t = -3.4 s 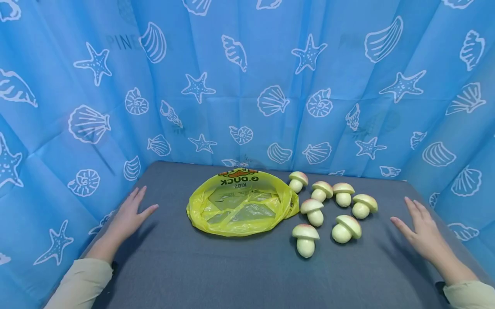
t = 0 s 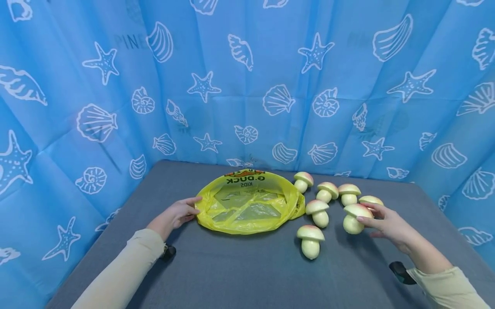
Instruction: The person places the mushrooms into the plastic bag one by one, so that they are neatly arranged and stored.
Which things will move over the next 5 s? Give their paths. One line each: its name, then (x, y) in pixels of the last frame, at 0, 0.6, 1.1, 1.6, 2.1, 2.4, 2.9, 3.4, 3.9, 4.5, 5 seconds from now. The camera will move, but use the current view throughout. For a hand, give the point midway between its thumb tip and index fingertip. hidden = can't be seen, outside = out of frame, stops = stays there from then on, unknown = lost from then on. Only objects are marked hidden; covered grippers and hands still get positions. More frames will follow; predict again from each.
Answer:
cream toy mushroom: (357, 218) (346, 204) (332, 194) (324, 186) (316, 180) (315, 179) (304, 184) (289, 185) (278, 184) (265, 184) (258, 184)
right hand: (365, 209) (358, 199) (342, 188) (334, 179) (328, 173) (322, 170) (309, 175) (292, 179) (280, 183) (269, 183) (262, 185)

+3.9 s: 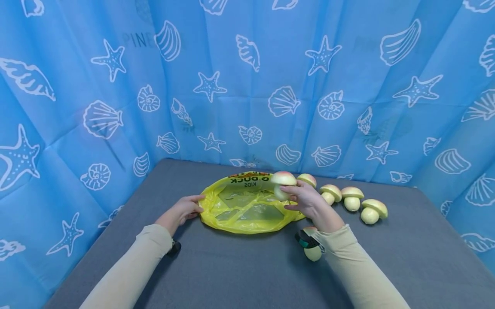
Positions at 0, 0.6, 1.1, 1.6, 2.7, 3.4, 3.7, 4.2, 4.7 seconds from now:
cream toy mushroom: (282, 185) (269, 184) (261, 184) (252, 184) (238, 188) (233, 189) (231, 189) stops
right hand: (284, 184) (273, 184) (266, 186) (257, 188) (242, 190) (237, 191) stops

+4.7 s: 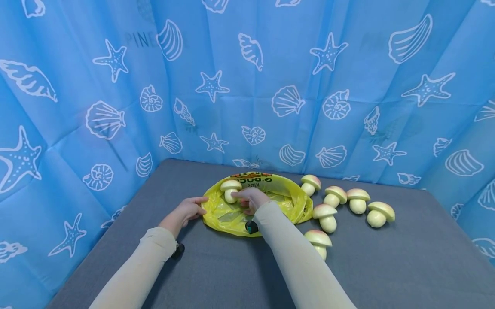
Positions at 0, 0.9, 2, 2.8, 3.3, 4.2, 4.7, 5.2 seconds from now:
right hand: (239, 195) (253, 187) (300, 190) (320, 196) (328, 201) (326, 219) (324, 227) (323, 231)

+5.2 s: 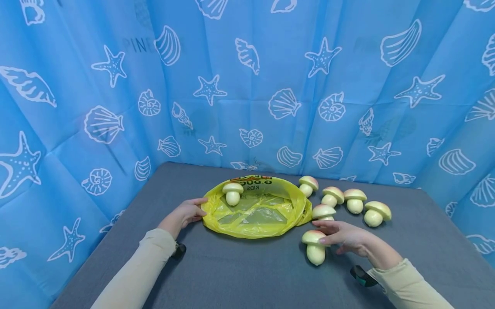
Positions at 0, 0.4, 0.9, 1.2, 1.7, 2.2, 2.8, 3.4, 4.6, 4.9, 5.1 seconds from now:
cream toy mushroom: (315, 246) (315, 246) (314, 246) (313, 236) (309, 228) (301, 218) (292, 207) (282, 200) (265, 192) stops
right hand: (321, 231) (321, 233) (320, 236) (317, 226) (311, 222) (304, 212) (295, 206) (286, 203) (268, 194) stops

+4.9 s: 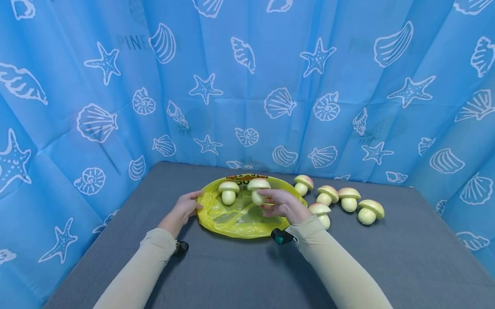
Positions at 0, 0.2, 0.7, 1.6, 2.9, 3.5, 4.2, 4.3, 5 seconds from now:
right hand: (263, 193) (261, 192) (260, 193) (256, 195) (259, 199) (274, 194) (307, 185) (310, 185) (324, 187)

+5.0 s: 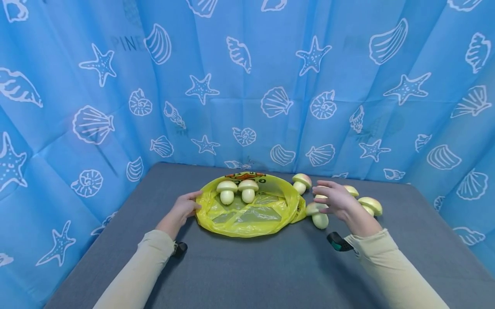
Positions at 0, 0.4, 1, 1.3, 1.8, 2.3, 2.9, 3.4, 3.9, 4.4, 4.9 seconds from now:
cream toy mushroom: (319, 215) (319, 215) (319, 215) (319, 215) (318, 214) (318, 214) (318, 213) (318, 208) (315, 203) (310, 199) (300, 198)
right hand: (321, 185) (330, 187) (332, 196) (329, 202) (324, 205) (323, 208) (326, 207) (326, 202) (325, 198) (317, 195) (307, 195)

